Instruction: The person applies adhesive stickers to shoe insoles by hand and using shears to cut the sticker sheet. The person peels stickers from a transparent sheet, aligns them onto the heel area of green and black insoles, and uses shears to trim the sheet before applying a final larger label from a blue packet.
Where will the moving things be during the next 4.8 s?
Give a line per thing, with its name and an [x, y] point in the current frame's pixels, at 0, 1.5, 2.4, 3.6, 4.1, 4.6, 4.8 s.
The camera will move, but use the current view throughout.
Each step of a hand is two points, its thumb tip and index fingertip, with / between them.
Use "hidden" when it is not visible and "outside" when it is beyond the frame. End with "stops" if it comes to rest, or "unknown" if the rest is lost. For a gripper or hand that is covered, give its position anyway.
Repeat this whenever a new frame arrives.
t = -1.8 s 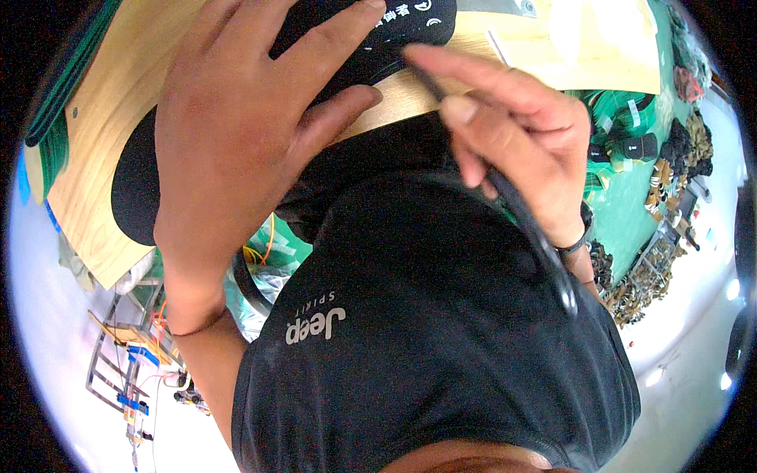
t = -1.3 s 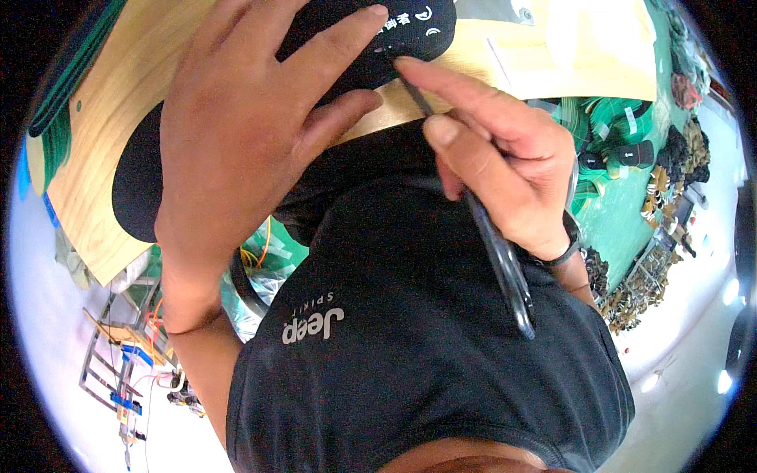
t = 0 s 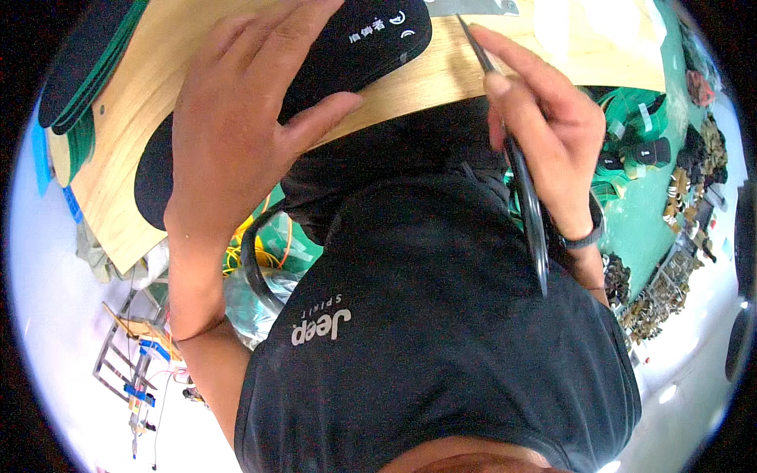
black-handled shears: [513, 154] [482, 169] [482, 167] [477, 172] [461, 188] [468, 180] [502, 162]
stack of black and green insoles: [305, 85] [324, 78] [337, 78] stops
left hand: [343, 92]/outside [375, 79]/outside [355, 83]/outside [354, 84]/outside [359, 83]/[387, 0] [357, 83]/outside [361, 83]/[393, 2]
right hand: [499, 79]/[476, 34] [451, 96]/[423, 47] [451, 96]/[419, 43] [450, 98]/[423, 47] [445, 105]/[416, 50] [444, 100]/[417, 43] [480, 83]/[460, 31]

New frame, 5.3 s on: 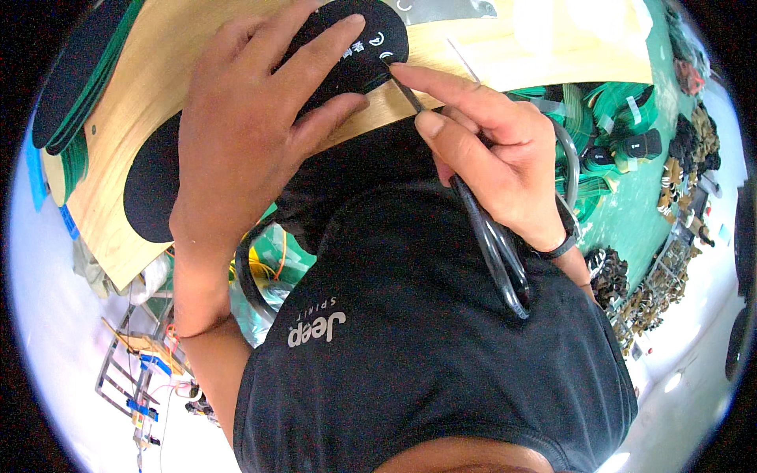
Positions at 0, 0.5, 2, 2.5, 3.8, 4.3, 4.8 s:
black-handled shears: [466, 195] [463, 212] [466, 192] [475, 188] [466, 190] [473, 178] [464, 191]
right hand: [429, 120]/[401, 73] [435, 128]/[399, 81] [439, 117]/[412, 68] [451, 111]/[426, 61] [435, 122]/[405, 75] [443, 107]/[417, 58] [434, 121]/[407, 70]

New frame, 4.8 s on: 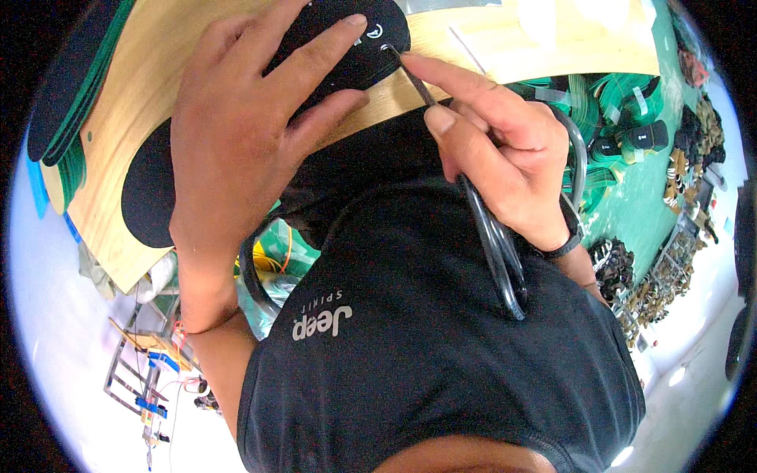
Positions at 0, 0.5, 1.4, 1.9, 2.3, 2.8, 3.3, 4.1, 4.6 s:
black-handled shears: [468, 189] [464, 196] [486, 177] [474, 186] [468, 192] [448, 204] [474, 188] [461, 192] [464, 189]
stack of black and green insoles: [315, 92] [314, 92] [314, 93] [319, 96] [320, 93] [321, 92] [291, 66] [316, 95] [318, 97]
right hand: [437, 116]/[407, 63] [435, 113]/[403, 62] [457, 107]/[431, 55] [441, 112]/[414, 64] [438, 121]/[406, 68] [429, 121]/[391, 72] [439, 116]/[410, 63] [433, 112]/[405, 60] [433, 118]/[409, 70]

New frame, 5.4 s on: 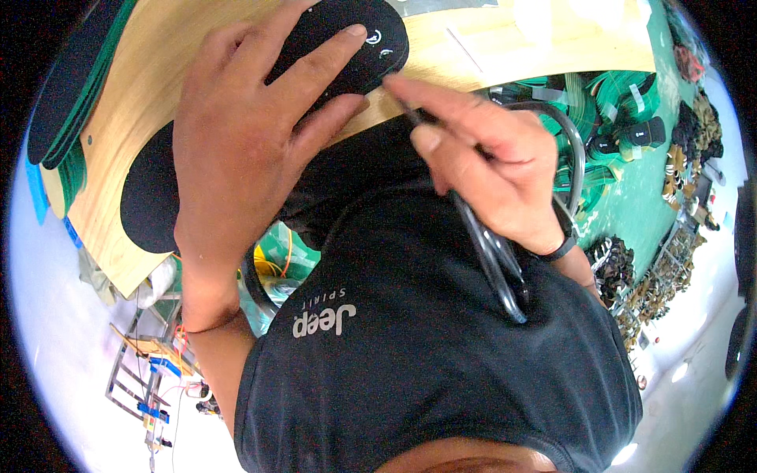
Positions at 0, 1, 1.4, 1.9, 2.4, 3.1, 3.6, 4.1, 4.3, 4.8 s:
black-handled shears: [461, 206] [458, 187] [476, 196] [470, 200] [470, 188] [484, 179] [470, 196] [466, 201] [494, 180] [459, 214]
left hand: [337, 99]/[365, 30] [332, 99]/[364, 27] [334, 103]/[361, 31] [336, 100]/[366, 32] [333, 102]/[359, 32] [335, 100]/[357, 32] [337, 99]/[361, 30] [338, 100]/[361, 32] [342, 99]/[366, 32] [328, 104]/[347, 29]
right hand: [430, 126]/[403, 77] [436, 107]/[408, 54] [438, 128]/[408, 78] [436, 133]/[408, 84] [440, 115]/[416, 64] [454, 107]/[442, 63] [438, 123]/[414, 70] [441, 123]/[412, 72] [473, 112]/[457, 59] [429, 126]/[401, 74]

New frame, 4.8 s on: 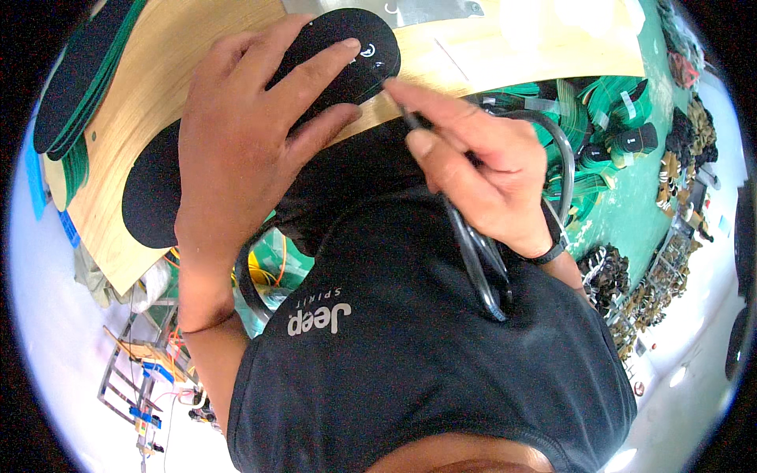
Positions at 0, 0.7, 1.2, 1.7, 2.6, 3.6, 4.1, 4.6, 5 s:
black-handled shears: [452, 210] [519, 168] [614, 102] [584, 1] [653, 24] [600, 1] outside [648, 40] [551, 117]
stack of black and green insoles: [310, 109] [296, 97] [243, 109] [245, 10] [229, 17] stops
transparent sticker sheet: hidden hidden hidden [510, 6] [485, 18] [444, 65] [424, 59] [432, 63] [442, 62]
left hand: [329, 106]/[350, 36] [340, 102]/outside [262, 155]/[240, 55] [294, 31]/outside outside [490, 65]/[489, 64] [449, 46]/[451, 40] [455, 29]/[467, 44] [468, 27]/[473, 36]
right hand: [424, 127]/[398, 79] [523, 102]/[524, 54] [662, 77]/[678, 58] unknown

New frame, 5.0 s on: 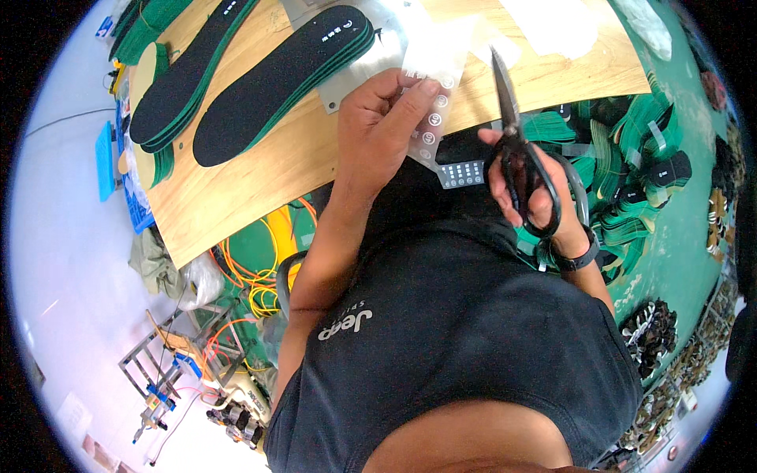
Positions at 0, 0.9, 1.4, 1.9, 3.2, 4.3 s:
black-handled shears: [515, 144] [528, 160] [524, 166] [519, 166] [583, 13] outside
stack of black and green insoles: [278, 83] [278, 83] [278, 83] [278, 83] [278, 83] [287, 64]
transparent sticker sheet: [433, 112] [450, 137] [448, 139] [442, 143] [455, 148] [338, 217]
left hand: [428, 82]/[439, 88] [463, 112]/[465, 112] [460, 115]/[462, 115] [456, 114]/[459, 117] [538, 218]/[528, 210] [306, 82]/[272, 36]
right hand: [553, 197]/[489, 133] [523, 228]/[502, 137] [538, 234]/[494, 148] [529, 238]/[490, 152] [571, 5]/outside [376, 197]/[358, 181]

